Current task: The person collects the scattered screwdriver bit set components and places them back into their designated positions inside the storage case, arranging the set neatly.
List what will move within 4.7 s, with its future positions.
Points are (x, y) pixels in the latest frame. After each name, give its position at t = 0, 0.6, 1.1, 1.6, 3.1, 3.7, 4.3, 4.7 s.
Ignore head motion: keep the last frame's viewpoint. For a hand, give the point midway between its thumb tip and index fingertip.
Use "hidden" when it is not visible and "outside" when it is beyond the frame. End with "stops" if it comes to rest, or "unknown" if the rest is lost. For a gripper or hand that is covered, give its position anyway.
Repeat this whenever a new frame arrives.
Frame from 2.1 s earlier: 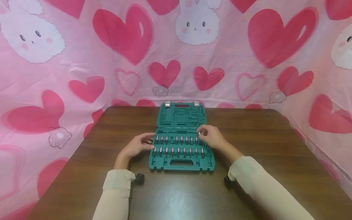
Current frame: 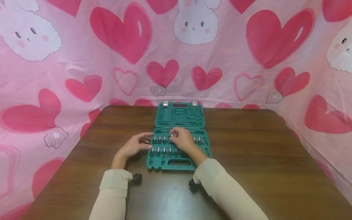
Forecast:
left hand: (152, 140) (152, 140) (152, 140) (152, 140) (150, 136) (155, 131) (157, 123) (155, 121)
right hand: (169, 137) (167, 137) (168, 136) (168, 136) (199, 128) (202, 123) (203, 121) (203, 121)

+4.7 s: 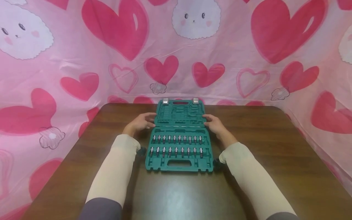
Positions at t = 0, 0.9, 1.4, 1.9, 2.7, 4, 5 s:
left hand: (154, 120) (152, 112) (152, 101) (152, 93) (151, 90) (150, 102) (150, 110)
right hand: (204, 119) (206, 115) (208, 105) (208, 98) (207, 96) (207, 101) (205, 105)

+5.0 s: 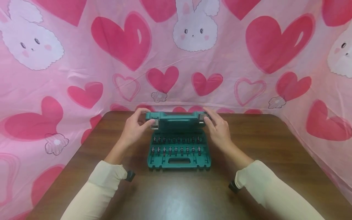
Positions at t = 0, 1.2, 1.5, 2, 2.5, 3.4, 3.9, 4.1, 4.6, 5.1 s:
left hand: (152, 116) (153, 121) (153, 125) (154, 134) (155, 143) (160, 150) stops
right hand: (204, 112) (204, 118) (203, 123) (202, 132) (202, 142) (201, 152) (200, 155) (198, 154) (196, 152) (196, 152)

